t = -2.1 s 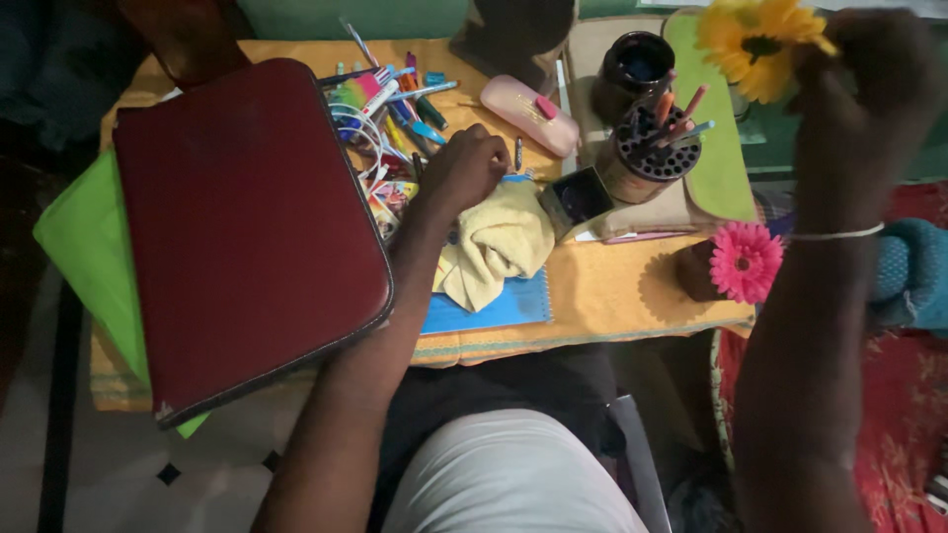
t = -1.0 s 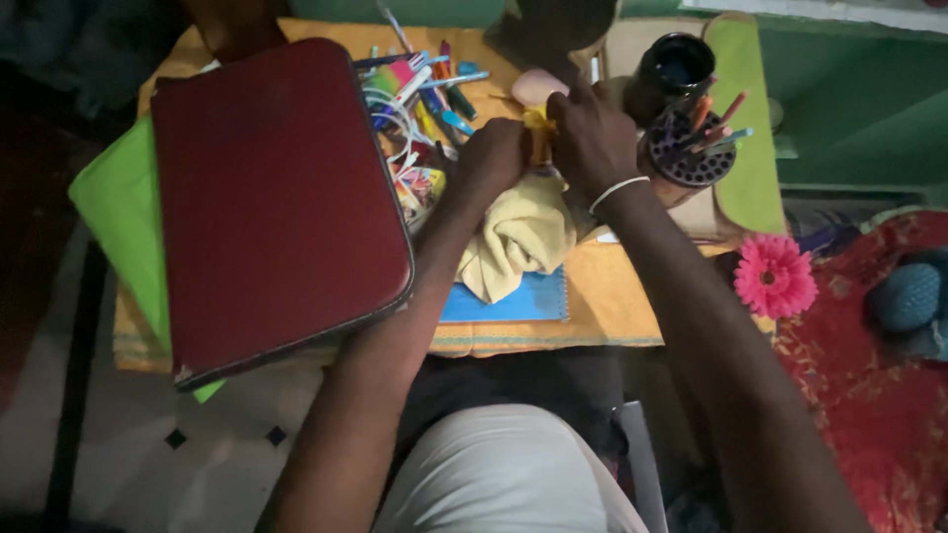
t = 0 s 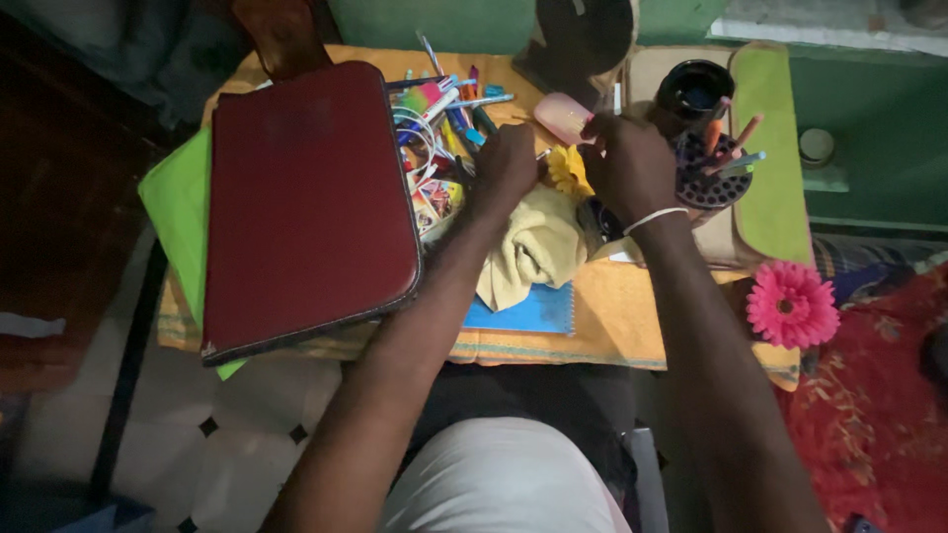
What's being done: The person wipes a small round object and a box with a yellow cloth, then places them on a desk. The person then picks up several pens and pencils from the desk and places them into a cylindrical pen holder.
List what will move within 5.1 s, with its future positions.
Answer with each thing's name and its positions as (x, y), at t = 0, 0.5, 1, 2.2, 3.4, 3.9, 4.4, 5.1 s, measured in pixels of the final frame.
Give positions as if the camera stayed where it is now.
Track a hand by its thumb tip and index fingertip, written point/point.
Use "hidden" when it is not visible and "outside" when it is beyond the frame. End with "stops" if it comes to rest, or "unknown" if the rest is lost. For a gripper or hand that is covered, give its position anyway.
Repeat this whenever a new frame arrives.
yellow artificial flower: (569, 169) (590, 171) stops
striped pencil: hidden hidden (498, 140) (684, 99) (770, 121) (793, 105) (766, 116) (712, 125)
slim silver-tipped pen: hidden hidden (464, 153) hidden (598, 143) (595, 147) (599, 142) (618, 148)
left hand: (538, 155)/(530, 142) (457, 142)/(457, 129) (470, 170)/(459, 132) (476, 157)/(472, 164) (604, 146)/(596, 150) (606, 151)/(599, 155) (612, 144)/(605, 153) (634, 159)/(629, 149)
right hand: (584, 147)/(586, 134) (483, 172)/(487, 167) (538, 135)/(536, 131) (672, 125)/(676, 101) (747, 134)/(767, 134) (744, 145)/(763, 145) (731, 145)/(780, 111) (744, 134)/(782, 107)

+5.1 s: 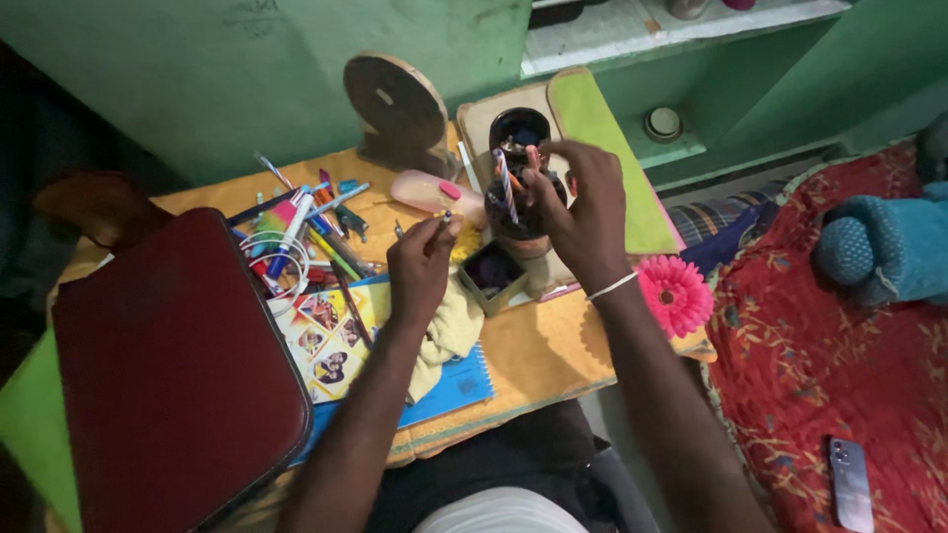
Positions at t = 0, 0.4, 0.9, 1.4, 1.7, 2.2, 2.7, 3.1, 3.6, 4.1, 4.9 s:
slim silver-tipped pen: (443, 222) (472, 207) (441, 225) (411, 236) (393, 242) (367, 251) (533, 189) (541, 190) (534, 197) (534, 200) hidden
dark red pencil: (353, 308) (353, 308) (353, 308) (351, 301) (350, 297) (348, 290) (396, 246) (430, 186) (445, 183) (472, 186) hidden
left hand: (460, 227)/(455, 217) (477, 212)/(481, 198) (448, 239)/(450, 221) (362, 262)/(351, 235) (357, 269)/(340, 260) (306, 224)/(310, 203) (378, 190)/(373, 155) (417, 163)/(416, 151) (417, 165)/(412, 161) (466, 161)/(466, 146) (513, 182)/(525, 143)
right hand: (533, 181)/(551, 151) (504, 220)/(546, 162) (451, 246)/(442, 219) (410, 247)/(391, 232) (368, 242)/(352, 236) (363, 237)/(357, 220) (552, 163)/(561, 149) (562, 170)/(563, 157) (548, 185)/(552, 175) (551, 190)/(552, 166) (556, 188)/(552, 179)

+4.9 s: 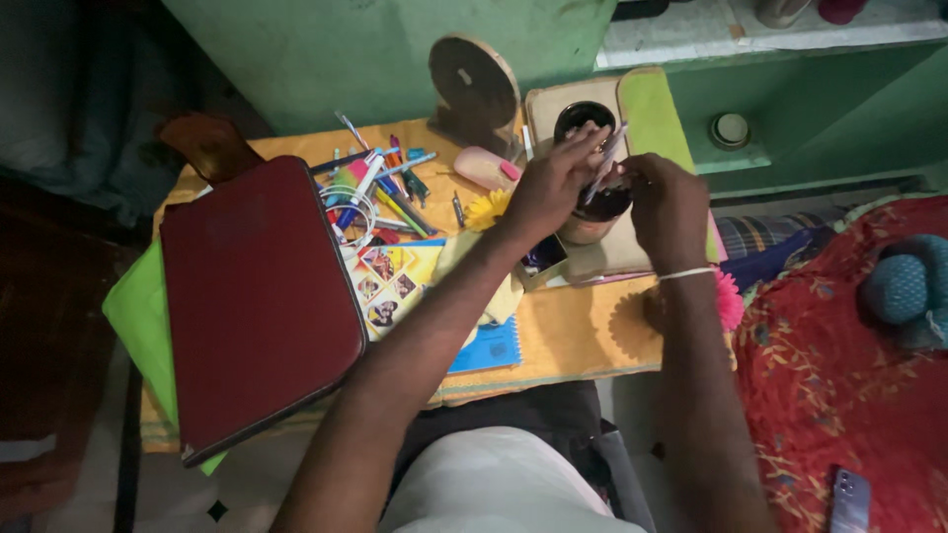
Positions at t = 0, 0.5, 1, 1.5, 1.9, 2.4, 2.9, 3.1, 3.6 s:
cylindrical pen holder with holes: (597, 206) (611, 208) (625, 205) stops
yellow pen: (397, 209) (397, 209) (397, 209) (436, 200) (473, 192) (532, 180) (556, 154) (596, 163) (600, 172)
blue pen: hidden hidden hidden hidden hidden (523, 168) (542, 154) (580, 157) (591, 164)
dark grey pen: (412, 210) (412, 210) (412, 210) (455, 201) (495, 193) (551, 182) (745, 146) (687, 191) (664, 190)
left hand: (585, 165)/(606, 127) (602, 176)/(581, 148) (528, 184)/(531, 174) (422, 216)/(429, 209) (438, 216)/(445, 214) (541, 165)/(543, 154) (543, 127)/(545, 121) (596, 139)/(603, 130) (610, 157)/(615, 144)
right hand: (629, 177)/(627, 166) (628, 212)/(656, 159) (665, 203)/(705, 154) (569, 232)/(560, 202) (580, 233)/(574, 215) (543, 212)/(550, 176) (707, 168)/(705, 163) (691, 179)/(703, 169) (658, 199)/(674, 176)

